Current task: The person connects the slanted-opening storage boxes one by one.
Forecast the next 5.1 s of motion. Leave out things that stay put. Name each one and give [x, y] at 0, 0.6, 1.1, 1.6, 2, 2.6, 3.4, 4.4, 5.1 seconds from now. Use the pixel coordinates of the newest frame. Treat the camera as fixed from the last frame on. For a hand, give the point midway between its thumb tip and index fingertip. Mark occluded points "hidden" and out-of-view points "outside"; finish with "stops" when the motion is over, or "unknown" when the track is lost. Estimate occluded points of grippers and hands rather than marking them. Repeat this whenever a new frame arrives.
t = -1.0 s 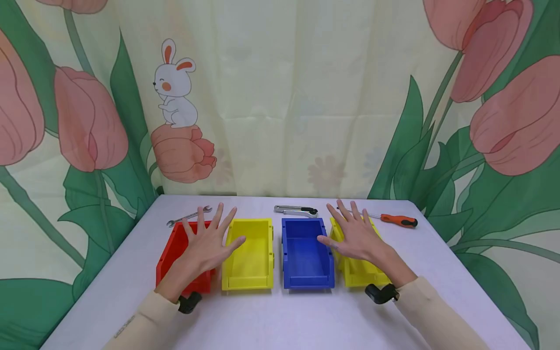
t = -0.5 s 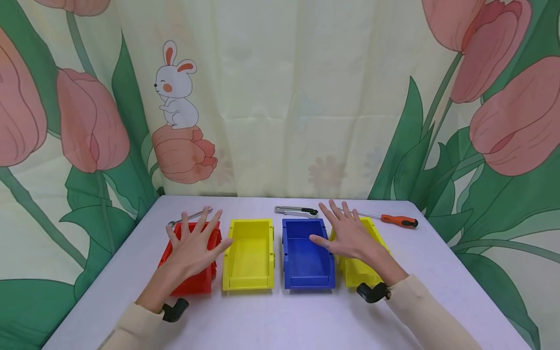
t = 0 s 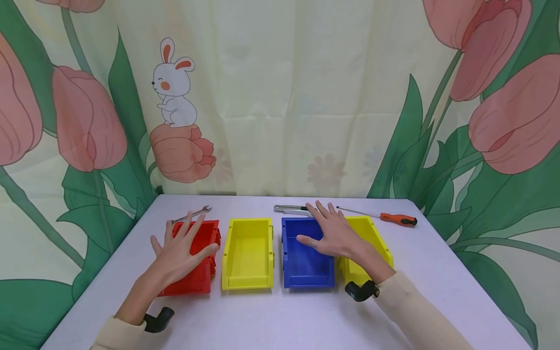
yellow storage box: [248, 255] [248, 255] [248, 255] [248, 255] [249, 254] [249, 253] [248, 242] [244, 234] [245, 238]
left hand: [211, 233] [195, 247] [188, 258] [185, 263] [188, 262] [186, 263] [195, 256] [197, 254] [198, 252]
right hand: [305, 222] [285, 216] [271, 218] [265, 226] [267, 233] [270, 233] [269, 219] [267, 212] [268, 214]

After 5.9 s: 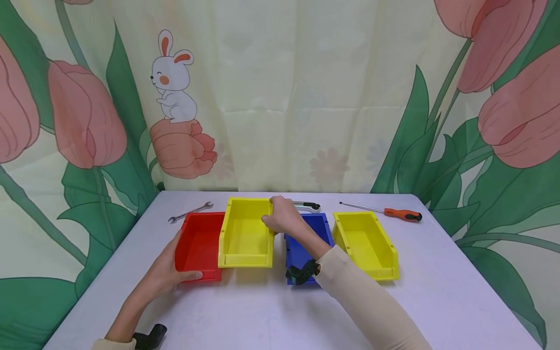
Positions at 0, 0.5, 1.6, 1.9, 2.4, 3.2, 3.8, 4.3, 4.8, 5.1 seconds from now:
right hand: [270, 211] [269, 211] [262, 210] [240, 207] [223, 217] stops

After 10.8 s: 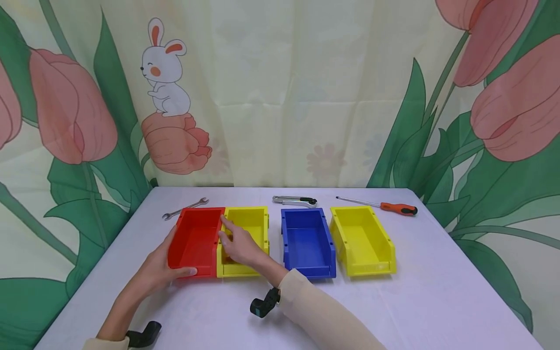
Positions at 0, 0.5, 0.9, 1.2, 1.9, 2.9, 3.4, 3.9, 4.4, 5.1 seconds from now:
blue storage box: [308, 243] [308, 243] [308, 243] [308, 243] [309, 245] [300, 231] [296, 228] stops
left hand: [191, 248] [192, 247] [207, 236] [224, 246] [230, 251] stops
right hand: [220, 226] [236, 221] [298, 207] [320, 213] [327, 225] [320, 211] [316, 207] [314, 206] stops

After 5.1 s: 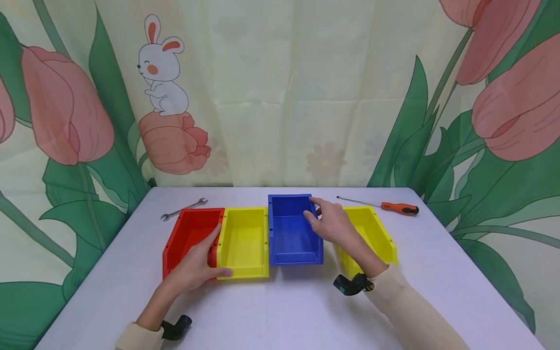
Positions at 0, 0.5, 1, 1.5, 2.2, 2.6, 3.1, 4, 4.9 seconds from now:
right hand: [312, 205] [295, 197] [271, 208] [271, 210] [269, 212] [269, 213] [269, 215] [269, 222] [269, 222]

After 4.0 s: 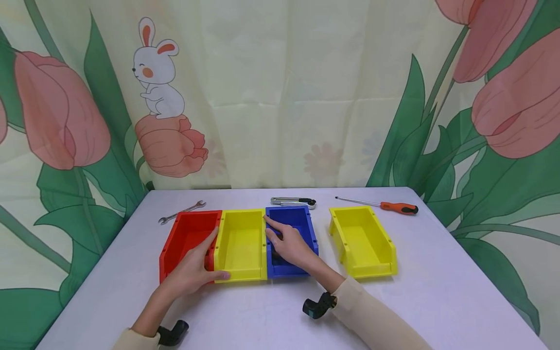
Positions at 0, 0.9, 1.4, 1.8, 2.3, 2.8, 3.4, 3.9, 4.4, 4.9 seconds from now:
yellow storage box: [363, 242] [363, 242] [363, 242] [363, 242] [363, 242] [364, 244] [359, 239] [350, 230] stops
left hand: [227, 253] [226, 253] [234, 248] [261, 245] [274, 250] stops
right hand: [266, 224] [267, 224] [281, 222] [333, 208] [382, 216] [382, 233] [379, 228] [371, 219] stops

